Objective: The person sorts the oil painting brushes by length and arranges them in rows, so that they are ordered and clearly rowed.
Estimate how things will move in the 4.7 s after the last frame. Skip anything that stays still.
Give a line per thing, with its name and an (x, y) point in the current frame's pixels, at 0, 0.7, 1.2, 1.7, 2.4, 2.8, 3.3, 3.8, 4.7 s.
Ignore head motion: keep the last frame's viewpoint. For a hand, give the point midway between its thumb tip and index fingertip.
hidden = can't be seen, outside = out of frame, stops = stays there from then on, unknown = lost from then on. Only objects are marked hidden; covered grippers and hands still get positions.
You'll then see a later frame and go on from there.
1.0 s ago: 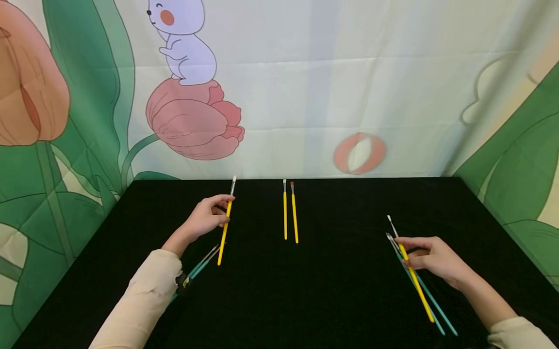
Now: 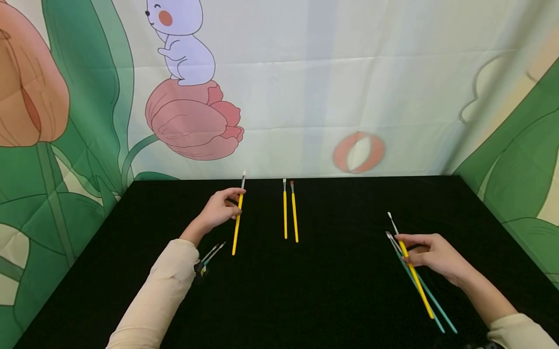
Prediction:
yellow paintbrush: (238, 213) (250, 208) (257, 206) (262, 205) (270, 204) (272, 205) (275, 206) stops
yellow paintbrush: (411, 266) (409, 265) (409, 265) (407, 265) (407, 265) (406, 265) (405, 264) (403, 262) (381, 251)
left hand: (247, 199) (257, 195) (263, 194) (268, 192) (274, 192) (277, 193) (279, 195) stops
right hand: (392, 240) (391, 240) (390, 239) (389, 239) (388, 239) (389, 239) (388, 238) (386, 237) (366, 228)

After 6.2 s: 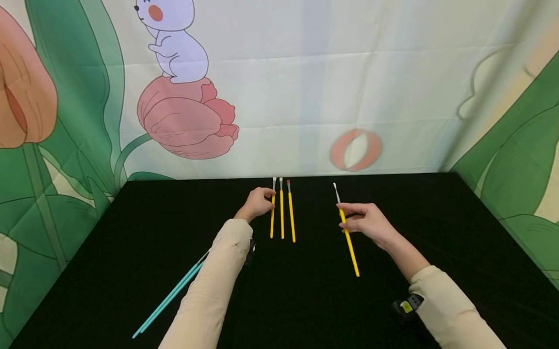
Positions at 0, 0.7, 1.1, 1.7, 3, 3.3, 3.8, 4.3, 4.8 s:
yellow paintbrush: (347, 230) (334, 223) (329, 219) (323, 215) (312, 207) (309, 205) (305, 204) (301, 207) (300, 208)
right hand: (336, 211) (325, 205) (321, 203) (315, 199) (305, 192) (302, 192) (298, 191) (296, 194) (296, 196)

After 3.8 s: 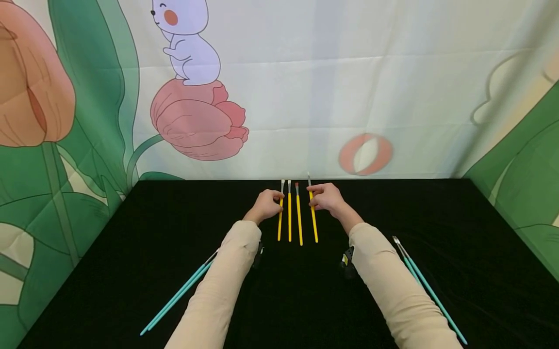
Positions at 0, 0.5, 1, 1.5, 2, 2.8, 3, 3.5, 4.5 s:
right hand: (306, 194) (303, 197) (303, 199) (311, 195) (317, 195) (328, 199) (331, 200) (338, 209) (363, 221)

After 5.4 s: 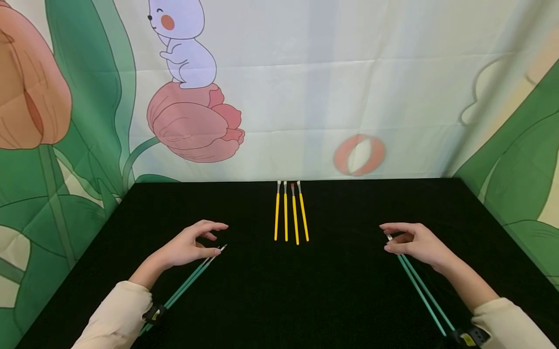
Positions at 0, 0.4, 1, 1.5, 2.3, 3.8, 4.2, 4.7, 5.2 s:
long teal paintbrush: (178, 292) (178, 292) (178, 292) (178, 292) (178, 293) (183, 282) (190, 279) (196, 278) (204, 278)
long teal paintbrush: (423, 285) (423, 285) (423, 285) (423, 285) (422, 285) (422, 281) (417, 283) (414, 284) (411, 284)
left hand: (229, 234) (220, 243) (209, 258) (207, 265) (207, 266) (206, 252) (209, 249) (214, 247) (221, 247)
right hand: (375, 230) (382, 236) (395, 248) (398, 255) (399, 260) (399, 255) (394, 256) (392, 255) (389, 256)

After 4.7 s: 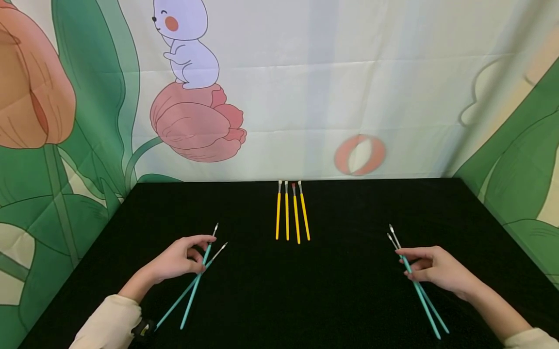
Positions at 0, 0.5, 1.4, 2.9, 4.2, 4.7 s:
long teal paintbrush: (199, 276) (207, 276) (224, 277) (248, 282) (258, 289) (261, 290)
long teal paintbrush: (415, 281) (411, 282) (411, 281) (411, 281) (406, 280) (399, 279)
left hand: (216, 245) (223, 245) (238, 247) (258, 252) (268, 258) (269, 260)
right hand: (393, 254) (389, 254) (390, 254) (389, 254) (384, 253) (377, 253)

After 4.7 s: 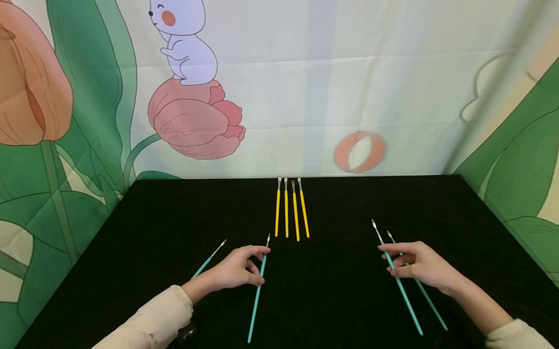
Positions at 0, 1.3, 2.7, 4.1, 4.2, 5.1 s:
long teal paintbrush: (397, 277) (353, 287) (318, 293) (293, 292) (292, 292) (287, 295)
right hand: (376, 251) (338, 260) (308, 264) (286, 266) stops

